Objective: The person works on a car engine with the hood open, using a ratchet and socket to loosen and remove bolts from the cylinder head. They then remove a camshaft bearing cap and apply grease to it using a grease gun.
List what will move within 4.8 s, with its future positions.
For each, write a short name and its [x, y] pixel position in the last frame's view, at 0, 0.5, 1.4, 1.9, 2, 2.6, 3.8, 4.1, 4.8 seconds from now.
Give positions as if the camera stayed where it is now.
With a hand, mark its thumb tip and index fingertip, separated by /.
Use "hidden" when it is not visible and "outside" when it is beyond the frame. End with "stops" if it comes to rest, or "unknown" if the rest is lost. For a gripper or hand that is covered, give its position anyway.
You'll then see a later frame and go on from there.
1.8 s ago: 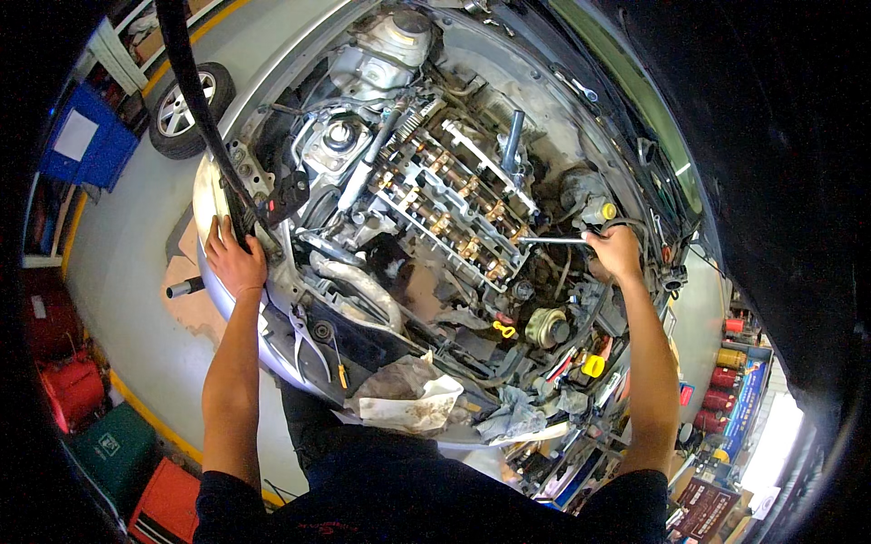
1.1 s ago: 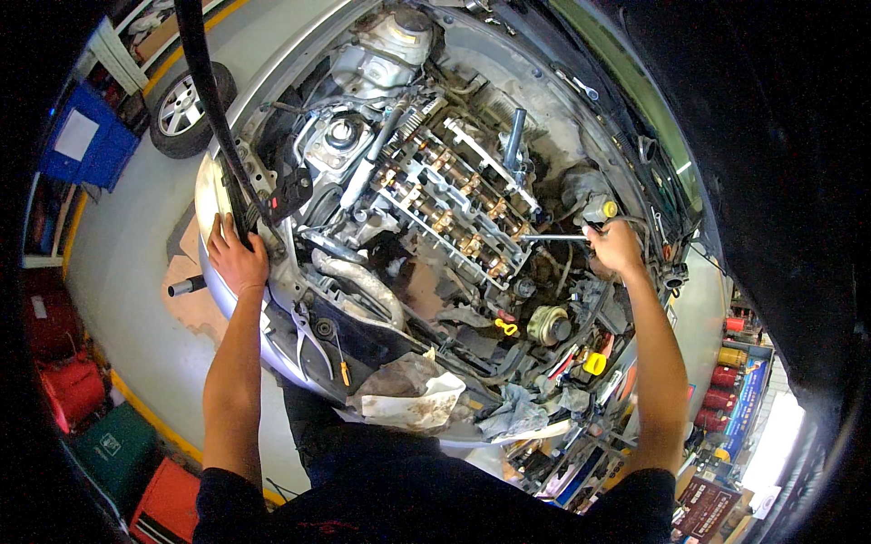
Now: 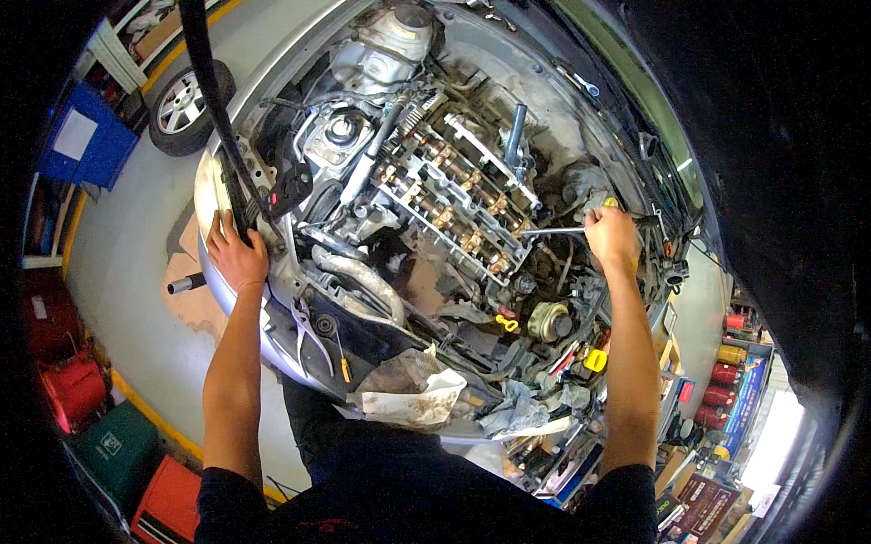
ratchet wrench with black grip and long socket extension: [581, 230] [598, 224] [606, 220] [586, 222] [584, 211] [591, 219] [588, 225] [588, 217] [593, 216]
right hand: [587, 211]/[597, 223] [606, 208]/[614, 221] [610, 206]/[621, 219] [587, 210]/[603, 216] [593, 198]/[608, 210] [595, 216]/[609, 213] [586, 222]/[603, 214] [590, 206]/[608, 211] [597, 197]/[609, 209]

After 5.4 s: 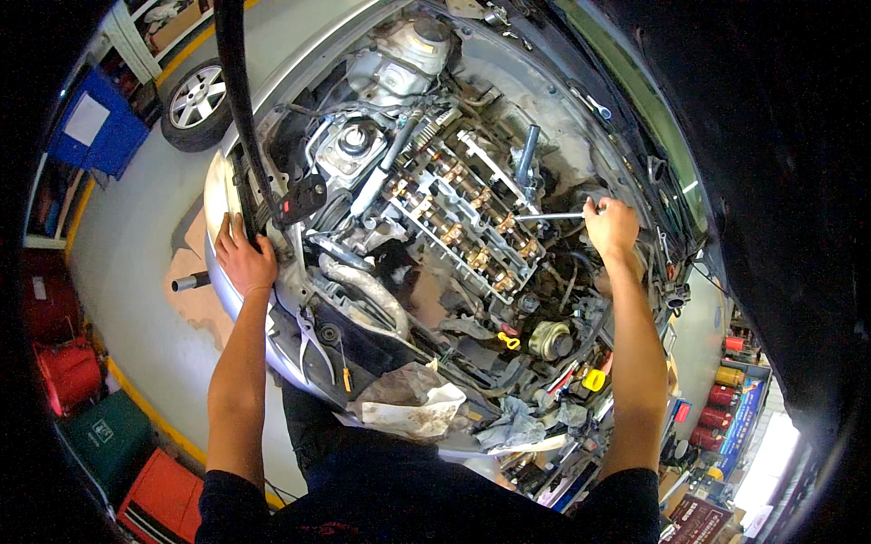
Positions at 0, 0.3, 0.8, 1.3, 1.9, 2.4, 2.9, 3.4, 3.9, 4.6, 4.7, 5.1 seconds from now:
ratchet wrench with black grip and long socket extension: [581, 215] [583, 219] [574, 208] [573, 210] [582, 221] [575, 232] [568, 227] [563, 215] [564, 226] [570, 216] [567, 204] [548, 188]
right hand: [589, 199]/[600, 214] [588, 204]/[604, 216] [578, 205]/[594, 217] [579, 193]/[592, 207] [587, 206]/[600, 218] [583, 216]/[594, 228] [571, 215]/[589, 226] [565, 204]/[591, 212] [567, 208]/[585, 220] [575, 193]/[589, 208] [575, 182]/[590, 196] [555, 166]/[568, 178]

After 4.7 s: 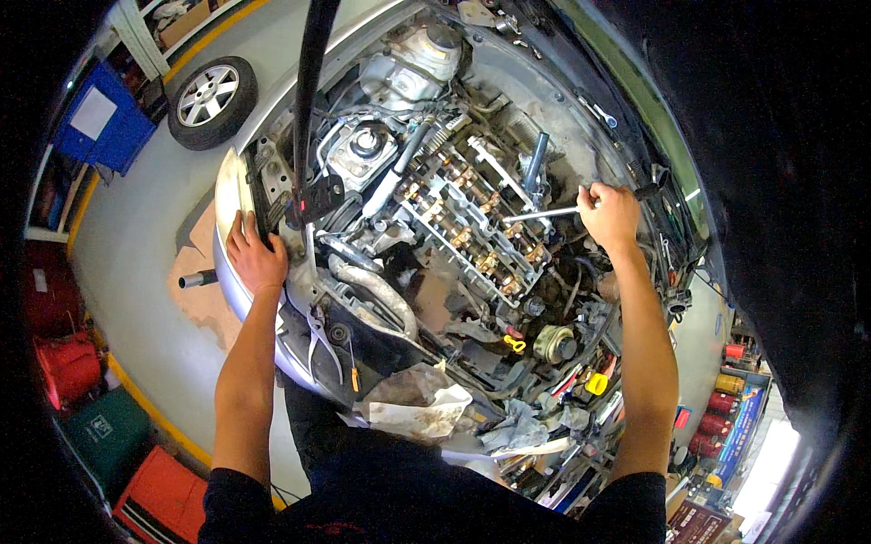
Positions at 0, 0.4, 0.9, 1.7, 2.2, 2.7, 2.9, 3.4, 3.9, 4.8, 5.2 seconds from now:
ratchet wrench with black grip and long socket extension: [574, 209] [556, 194] [541, 201] [541, 186] [565, 185] [553, 195] [543, 172] [533, 191] [551, 164] [568, 155] [576, 206]
left hand: [269, 235]/[250, 213] [270, 235]/[250, 213] [269, 236]/[250, 212] [270, 236]/[250, 213] [270, 237]/[251, 215] [269, 233]/[251, 209] [257, 232]/[239, 212] [257, 223]/[239, 206] [243, 218]/[223, 202] [553, 171]/[541, 167] [572, 166]/[562, 170]
right hand: [582, 188]/[596, 203] [563, 173]/[575, 184] [538, 190]/[559, 195] [544, 165]/[561, 175] [574, 167]/[584, 178] [553, 179]/[569, 186] [553, 145]/[569, 162] [552, 166]/[557, 165] [522, 130]/[517, 127] [583, 159]/[587, 164] [590, 227]/[595, 229]

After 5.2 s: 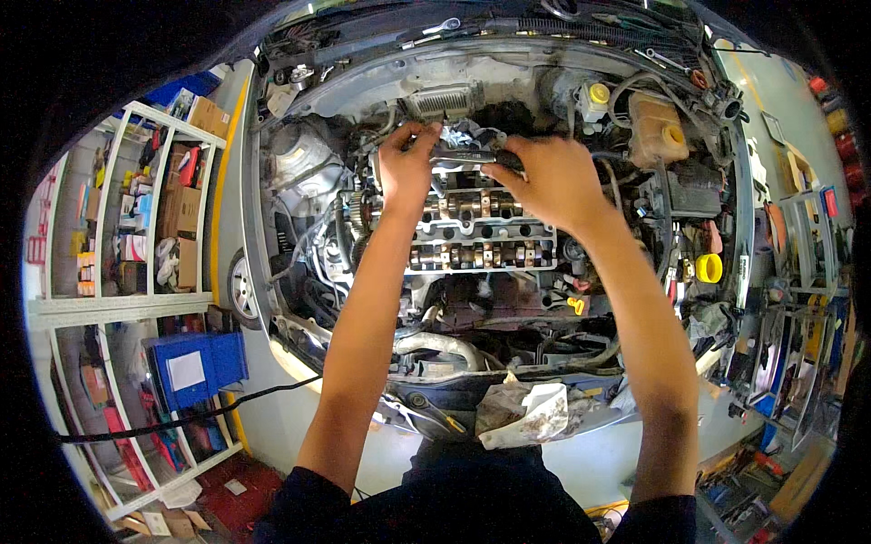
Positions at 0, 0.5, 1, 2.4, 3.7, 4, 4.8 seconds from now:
ratchet wrench with black grip and long socket extension: [471, 156] [449, 174] [418, 181] [407, 176] [394, 211] [400, 191] [406, 201]
left hand: [431, 127]/[433, 137] [416, 128]/[416, 137] [392, 137]/[386, 156] [365, 152]/[364, 155] [370, 171]/[371, 171] [356, 158]/[366, 175] [364, 153]/[369, 177]
right hand: [491, 169]/[514, 154] [477, 198]/[498, 185] [440, 207]/[460, 190] [445, 191]/[450, 166] [400, 234]/[434, 239] [429, 211]/[446, 196] [410, 219]/[438, 223]

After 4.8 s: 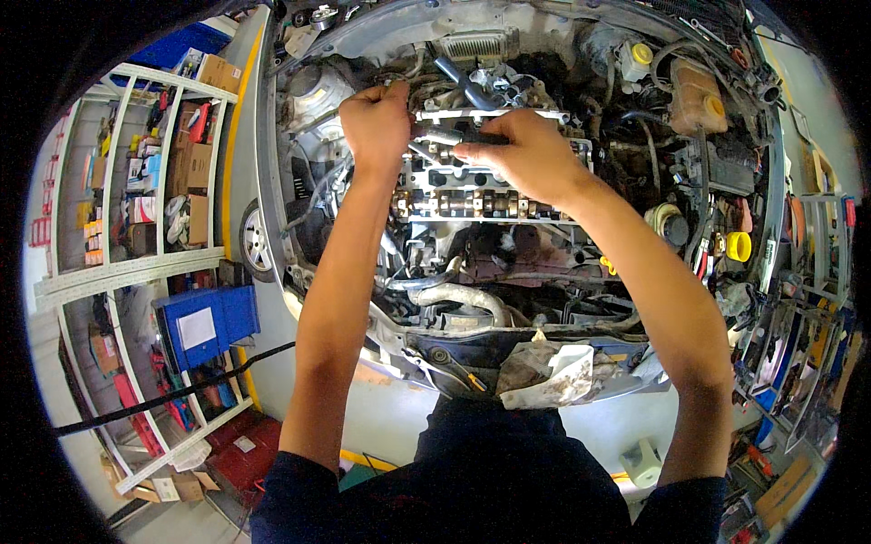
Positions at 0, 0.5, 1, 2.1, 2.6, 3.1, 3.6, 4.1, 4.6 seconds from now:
ratchet wrench with black grip and long socket extension: [448, 137] [444, 157] [439, 122] [443, 95] [439, 105] [466, 93] [502, 135] [520, 94] [513, 104]
left hand: [401, 85]/[406, 112] [411, 90]/[412, 115] [386, 84]/[394, 93] [396, 86]/[395, 83] [391, 81]/[396, 83] [406, 67]/[409, 68] [484, 82]/[486, 84] [463, 67]/[467, 71] [466, 64]/[466, 68]
right hand: [455, 156]/[483, 163] [443, 176]/[472, 204] [454, 145]/[482, 150] [458, 112]/[485, 117] [446, 123]/[490, 141] [477, 116]/[516, 128] [500, 183]/[515, 191] [542, 119]/[569, 131] [528, 128]/[556, 143]

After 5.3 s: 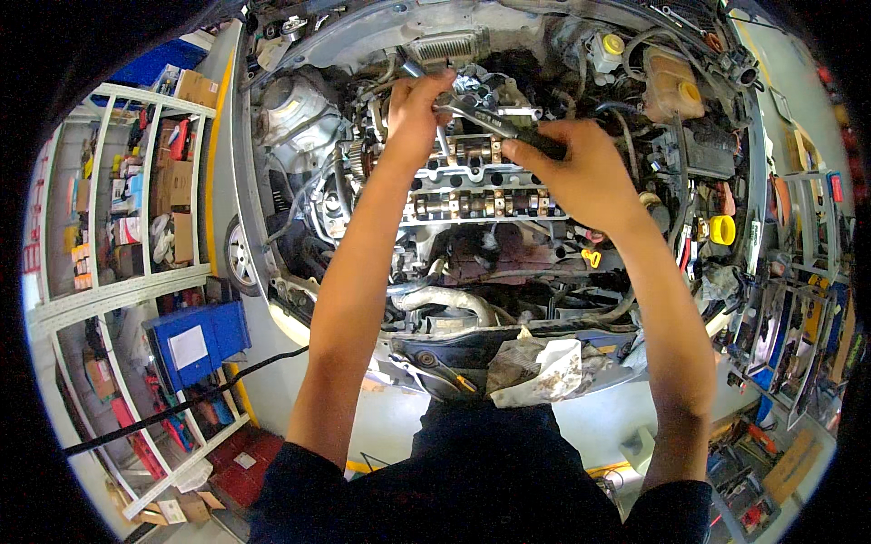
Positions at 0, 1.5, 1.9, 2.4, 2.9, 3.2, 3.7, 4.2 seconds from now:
ratchet wrench with black grip and long socket extension: [494, 124] [489, 143] [511, 129] [557, 123] [564, 73] [563, 85] [557, 100] [561, 89]
left hand: [442, 75]/[438, 82] [435, 96]/[439, 99] [448, 77]/[451, 86] [526, 61]/[529, 75] [514, 64]/[511, 81] [517, 61]/[504, 74] [517, 65]/[502, 72] [513, 52]/[502, 57]
right hand: [507, 151]/[538, 162] [514, 171]/[529, 176] [543, 166]/[559, 162] [575, 170]/[583, 181] [632, 75]/[619, 46] [580, 96]/[605, 78] [571, 114]/[605, 110] [582, 109]/[613, 110]

